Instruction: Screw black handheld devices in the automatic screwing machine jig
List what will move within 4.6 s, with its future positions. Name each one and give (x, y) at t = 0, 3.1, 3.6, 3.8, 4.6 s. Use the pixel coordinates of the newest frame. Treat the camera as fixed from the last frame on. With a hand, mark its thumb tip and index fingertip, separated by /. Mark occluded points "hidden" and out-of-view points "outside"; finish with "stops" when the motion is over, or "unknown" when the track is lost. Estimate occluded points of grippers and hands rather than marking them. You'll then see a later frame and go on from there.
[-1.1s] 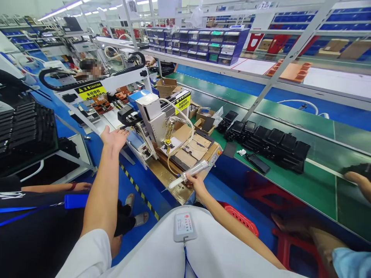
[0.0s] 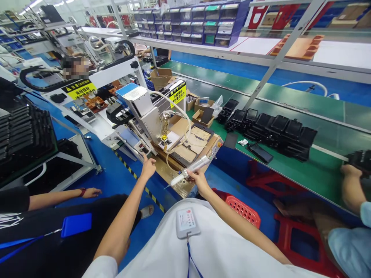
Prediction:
silver metal cylindrical dispenser: (194, 168) (200, 167) (189, 159) (187, 161) (192, 167)
right hand: (187, 170)/(188, 171) (192, 168)/(193, 168) (189, 173)/(186, 170) (191, 175)/(191, 182) (190, 182)/(193, 188)

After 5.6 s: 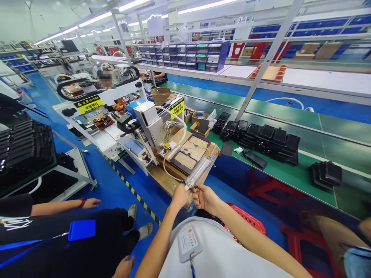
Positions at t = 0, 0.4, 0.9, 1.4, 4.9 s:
silver metal cylindrical dispenser: (198, 172) (198, 172) (200, 174) (202, 176) (203, 159)
left hand: (191, 189)/(194, 192) (192, 189)/(194, 192) (192, 189)/(194, 192) (193, 192)/(193, 194) (172, 187)/(174, 187)
right hand: (195, 186)/(196, 192) (196, 184)/(196, 191) (197, 186)/(197, 192) (197, 190)/(200, 194) (203, 174)/(206, 175)

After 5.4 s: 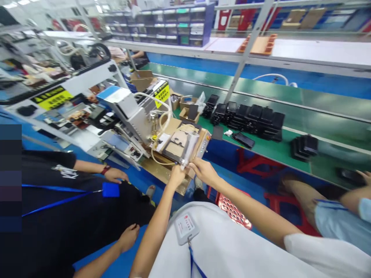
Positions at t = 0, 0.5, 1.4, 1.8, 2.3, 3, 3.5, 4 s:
left hand: (189, 168)/(188, 170) (187, 168)/(185, 171) (185, 169)/(185, 171) (185, 169)/(184, 171) (184, 169)/(184, 168) (183, 169)/(183, 171) (186, 169)/(185, 172) (184, 165)/(181, 167)
right hand: (189, 164)/(191, 167) (189, 164)/(195, 168) (187, 162)/(191, 172) (189, 162)/(190, 170) (186, 168)/(185, 166) (187, 158)/(187, 166) (185, 152)/(184, 149) (182, 147)/(184, 147)

